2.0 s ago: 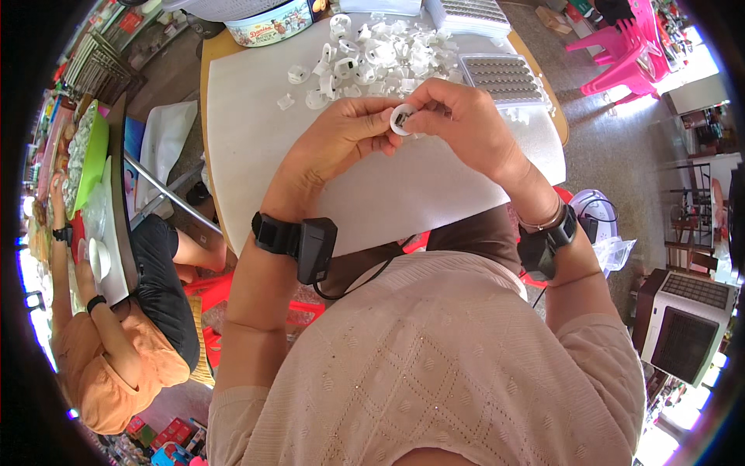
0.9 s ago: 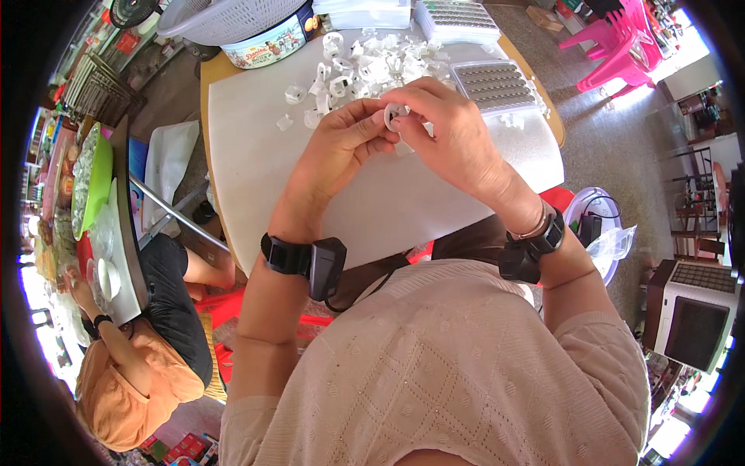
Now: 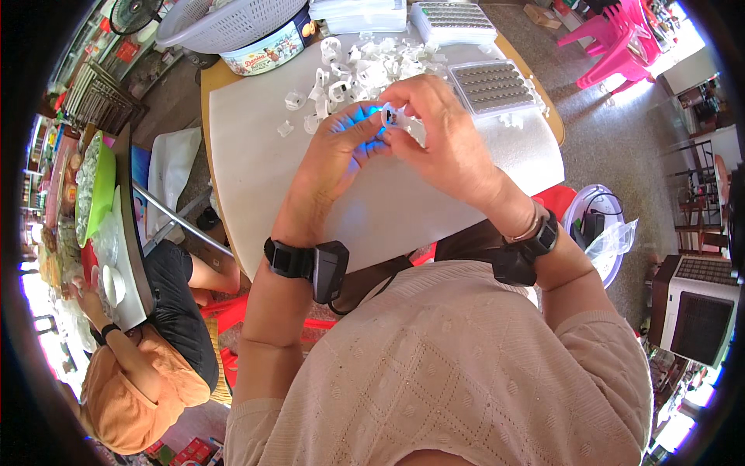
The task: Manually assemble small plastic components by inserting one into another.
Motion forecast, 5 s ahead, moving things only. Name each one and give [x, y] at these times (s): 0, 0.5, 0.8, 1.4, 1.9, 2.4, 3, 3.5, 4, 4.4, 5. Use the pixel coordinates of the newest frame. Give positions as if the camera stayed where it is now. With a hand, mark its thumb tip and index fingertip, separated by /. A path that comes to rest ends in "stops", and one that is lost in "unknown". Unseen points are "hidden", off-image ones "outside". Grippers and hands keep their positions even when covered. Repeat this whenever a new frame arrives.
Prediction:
round white plastic housing: [390, 115] [389, 118] [397, 110] [371, 94] [373, 95] [375, 95] [379, 99] [393, 115] [396, 116] [392, 114] [387, 120]
small translucent plastic cover: hidden hidden hidden hidden hidden [433, 158] [415, 136] [395, 113] [398, 116] [393, 112] [388, 119]
left hand: [377, 112]/[391, 108] [369, 108]/[387, 111] [376, 109]/[396, 102] [351, 99]/[370, 90] [355, 101]/[375, 96] [357, 102]/[375, 94] [358, 106]/[376, 94] [375, 117]/[394, 104] [385, 114]/[402, 108] [387, 121]/[389, 106] [380, 128]/[376, 121]
right hand: [403, 126]/[394, 95] [402, 113]/[396, 94] [413, 107]/[406, 107] [414, 150]/[413, 137] [420, 133]/[414, 127] [455, 153]/[447, 144] [452, 151]/[447, 145] [419, 126]/[411, 110] [412, 124]/[411, 110] [405, 122]/[409, 106] [400, 127]/[401, 123]

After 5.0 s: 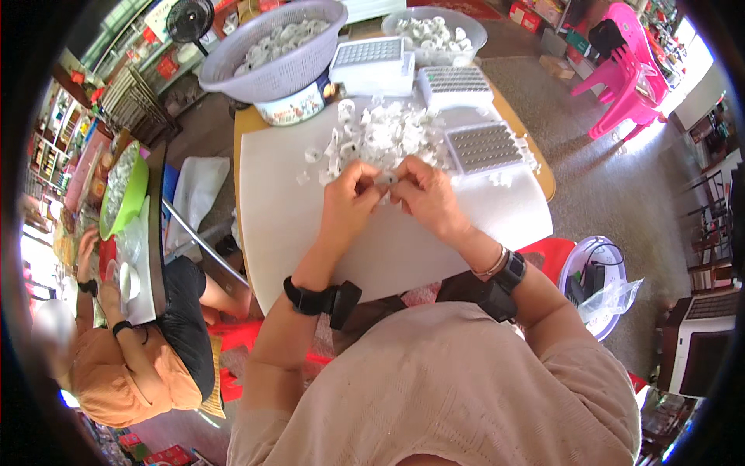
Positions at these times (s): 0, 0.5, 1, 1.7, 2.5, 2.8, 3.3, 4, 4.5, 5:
round white plastic housing: hidden hidden hidden [359, 162] [403, 174] [401, 164] [395, 176] [399, 174] [405, 173] [412, 181]
left hand: [381, 186]/[377, 180] [408, 72]/[407, 65] [325, 160]/[323, 157] [343, 167]/[354, 155] [386, 165]/[399, 172] [383, 169]/[391, 161] [384, 174]/[399, 165] [386, 175]/[399, 163] [391, 175]/[406, 163] [400, 177]/[415, 169]
right hand: [397, 185]/[399, 182] [432, 202]/[425, 201] [440, 199]/[433, 197] [443, 195]/[436, 193] [416, 174]/[410, 161] [414, 164]/[409, 155] [426, 164]/[418, 154] [490, 152]/[489, 150] [425, 172]/[422, 167] [420, 183]/[420, 177]

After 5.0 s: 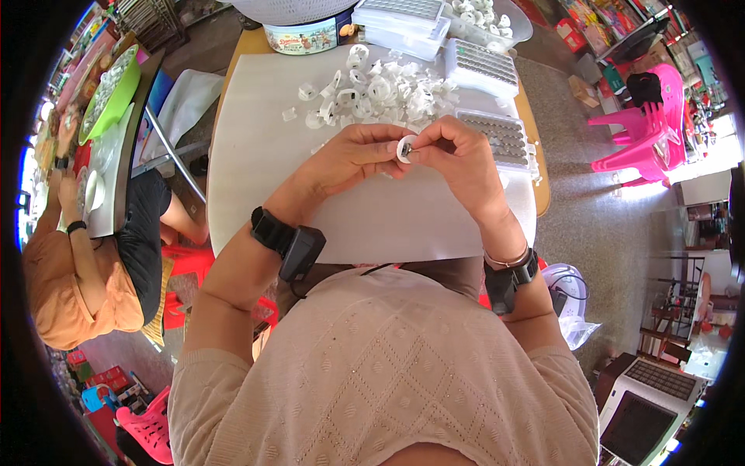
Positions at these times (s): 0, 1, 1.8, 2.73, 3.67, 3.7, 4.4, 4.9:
round white plastic housing: [407, 149] [398, 130] [395, 128] [398, 136] stops
left hand: [396, 141]/[415, 138] [383, 126]/[401, 120] [379, 122]/[397, 118] [387, 132]/[408, 125] [389, 131]/[405, 132] stops
right hand: [416, 154]/[418, 147] [437, 118]/[443, 116] [426, 171]/[424, 169] [413, 140]/[413, 134] [413, 145]/[413, 125] [412, 146]/[410, 124] [417, 139]/[410, 124] [412, 144]/[411, 136]

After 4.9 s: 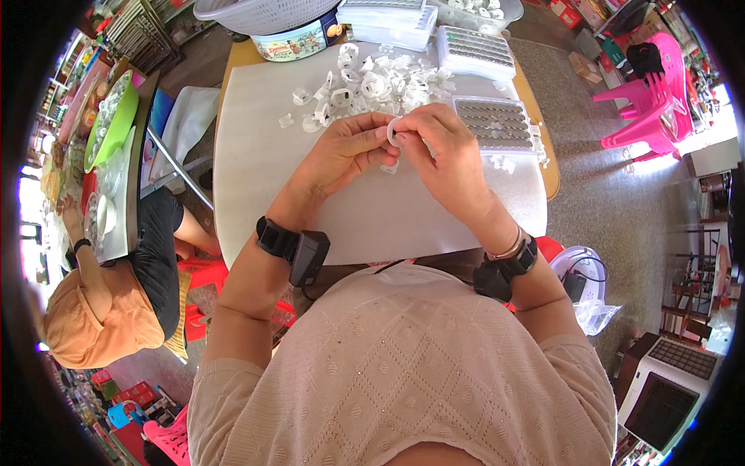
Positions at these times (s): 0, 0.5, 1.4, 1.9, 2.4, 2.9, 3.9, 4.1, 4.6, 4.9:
round white plastic housing: [395, 132] [398, 134] [401, 142] [399, 144] [390, 144] [398, 135] [362, 99] [366, 100] [366, 101] [373, 110]
left hand: [382, 125]/[399, 124] [387, 127]/[402, 126] [389, 132]/[402, 130] [388, 133]/[403, 133] [377, 123]/[398, 136] [383, 127]/[401, 126] [344, 99]/[364, 103] [347, 100]/[366, 103] [347, 101]/[366, 99] [352, 110]/[370, 102]
right hand: [408, 137]/[407, 130] [406, 140]/[408, 136] [404, 143]/[404, 127] [405, 144]/[405, 130] [405, 143]/[398, 128] [411, 138]/[415, 123] [398, 172]/[392, 161] [401, 172]/[392, 161] [396, 174]/[403, 171] [428, 162]/[427, 159]

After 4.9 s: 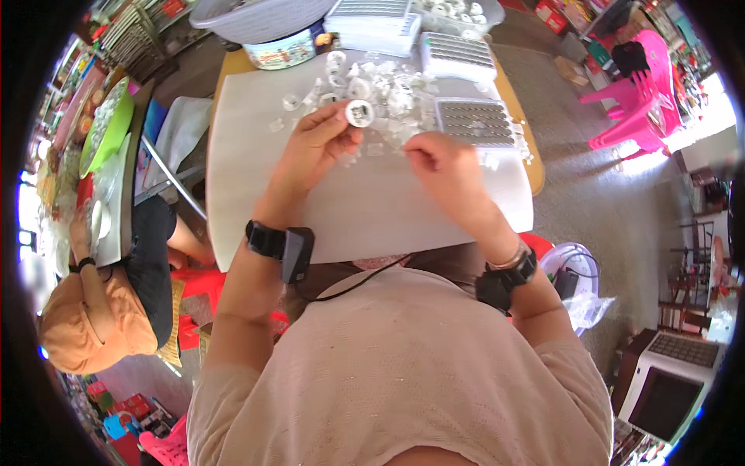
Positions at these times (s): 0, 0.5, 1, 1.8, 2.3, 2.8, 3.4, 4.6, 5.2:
round white plastic housing: [360, 113] [377, 127] [377, 126] [379, 133] [381, 131] hidden hidden hidden hidden
round white plastic housing: hidden hidden hidden hidden hidden hidden hidden [367, 143] [363, 123]
left hand: [340, 113]/[357, 106] [359, 124]/[379, 114] [363, 125]/[381, 118] [374, 136]/[375, 128] [377, 138]/[376, 129] [364, 83]/[364, 76] [355, 55]/[359, 57] [356, 141]/[356, 133] [353, 131]/[364, 118]
right hand: [413, 160]/[411, 157] [397, 133]/[395, 126] [389, 135]/[393, 123] [393, 140]/[393, 128] [392, 139]/[394, 130] [390, 146]/[388, 137] [385, 148]/[381, 143] [385, 143]/[386, 133] [401, 135]/[402, 128]

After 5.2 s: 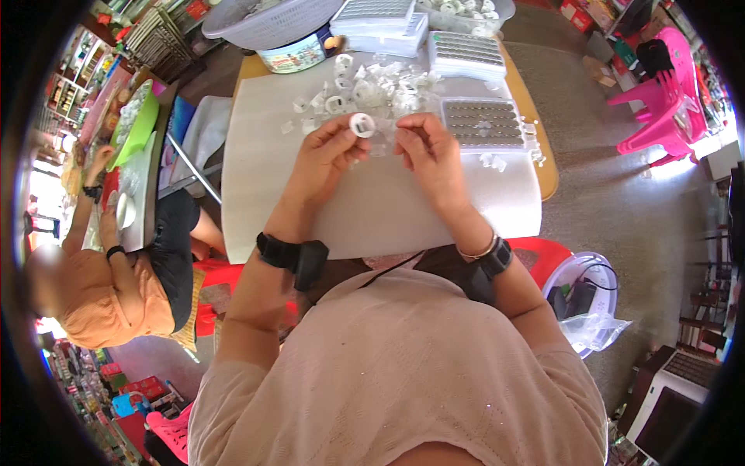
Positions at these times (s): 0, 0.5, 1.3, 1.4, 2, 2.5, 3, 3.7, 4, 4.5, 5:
round white plastic housing: [362, 125] [364, 133] [381, 145] [383, 149] [387, 161] [383, 166] [386, 165] [390, 162] [394, 167] [392, 171] [390, 161]
small white plastic piece: hidden hidden [452, 157] [433, 156] hidden hidden hidden [430, 167] [433, 166] [432, 168] [427, 161]
left hand: [352, 133]/[364, 120] [349, 138]/[363, 125] [366, 148]/[384, 136] [368, 152]/[388, 139] [373, 159]/[393, 148] [373, 166]/[392, 162] [372, 163]/[391, 156] [378, 162]/[396, 153] [384, 168]/[399, 159] [382, 170]/[398, 160] [378, 160]/[393, 152]
right hand: [399, 136]/[400, 129] [492, 138]/[490, 133] [422, 149]/[423, 142] [401, 152]/[402, 144] [395, 164]/[398, 158] [425, 154]/[424, 140] [481, 139]/[482, 136] [405, 159]/[406, 155] [401, 170]/[401, 155] [405, 171]/[398, 160] [400, 159]/[398, 140]

